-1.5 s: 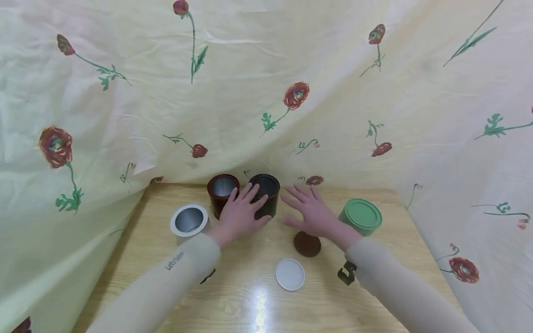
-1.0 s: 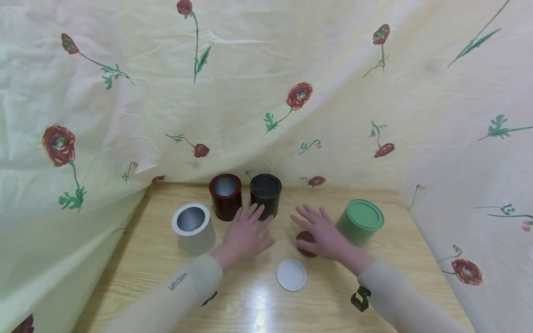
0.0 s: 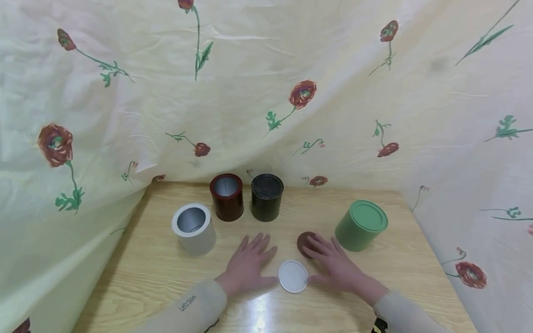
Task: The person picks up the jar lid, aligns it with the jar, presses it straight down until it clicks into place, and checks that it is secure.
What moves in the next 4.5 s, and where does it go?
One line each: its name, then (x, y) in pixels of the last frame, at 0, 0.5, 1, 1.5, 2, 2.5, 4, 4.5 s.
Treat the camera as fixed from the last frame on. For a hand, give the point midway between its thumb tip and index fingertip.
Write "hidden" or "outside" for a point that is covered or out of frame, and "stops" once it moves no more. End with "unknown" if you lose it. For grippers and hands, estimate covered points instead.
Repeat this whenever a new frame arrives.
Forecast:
white round jar lid: (293, 277) (293, 277) (293, 277) (293, 276) (293, 275) (290, 271) (267, 230) (252, 219)
left hand: (285, 263) (290, 270) (292, 273) (294, 273) (294, 273) (292, 268) (268, 229) (253, 219)
right hand: (313, 263) (314, 272) (311, 274) (309, 274) (308, 274) (306, 269) (284, 230) (271, 218)

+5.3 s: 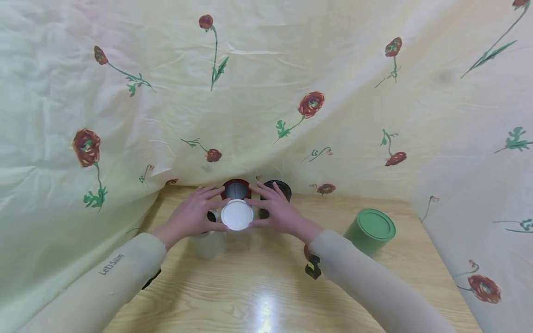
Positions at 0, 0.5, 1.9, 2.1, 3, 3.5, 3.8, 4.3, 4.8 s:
white round jar lid: (237, 216) (223, 214) (203, 219) stops
left hand: (238, 215) (222, 215) (205, 220) stops
right hand: (255, 214) (241, 212) (221, 216) (220, 216) stops

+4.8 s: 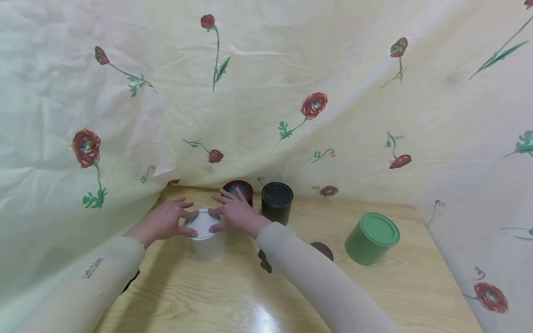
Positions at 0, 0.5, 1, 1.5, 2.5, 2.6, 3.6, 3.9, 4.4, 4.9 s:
left hand: (207, 224) (207, 224) (228, 212) (253, 216) (302, 237) (304, 238) (319, 254) (321, 254) stops
right hand: (217, 221) (218, 219) (242, 215) (279, 220) (323, 242) (324, 243) (333, 265) stops

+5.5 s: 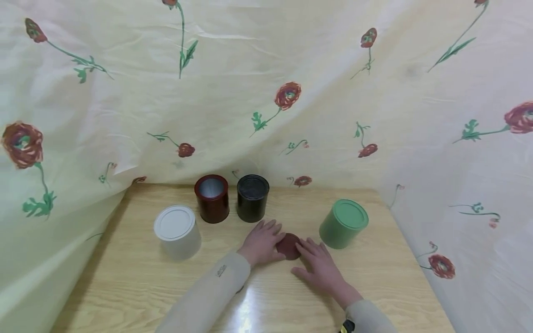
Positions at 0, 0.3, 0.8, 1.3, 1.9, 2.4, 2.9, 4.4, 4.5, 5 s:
dark red round jar lid: (289, 246) (284, 251) (279, 253) (279, 253) (279, 254) (278, 254) (276, 254) (267, 233) (267, 231) (260, 224)
left hand: (294, 245) (289, 250) (282, 251) (279, 251) (281, 252) (281, 254) (280, 253) (270, 233) (269, 231) (262, 223)
right hand: (303, 256) (299, 261) (295, 257) (296, 253) (295, 254) (294, 255) (293, 254) (284, 234) (283, 232) (277, 224)

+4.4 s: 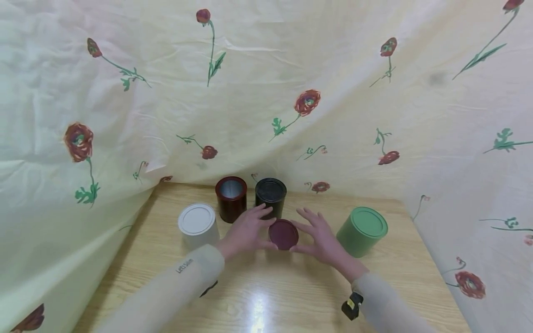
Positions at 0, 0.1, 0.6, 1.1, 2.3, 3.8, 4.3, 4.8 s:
dark red round jar lid: (283, 234) (283, 232) (277, 224) (265, 213) (240, 199) (230, 189) stops
left hand: (286, 234) (285, 232) (279, 224) (266, 213) (241, 200) (231, 191) stops
right hand: (300, 237) (298, 234) (293, 226) (281, 214) (256, 200) (245, 190) stops

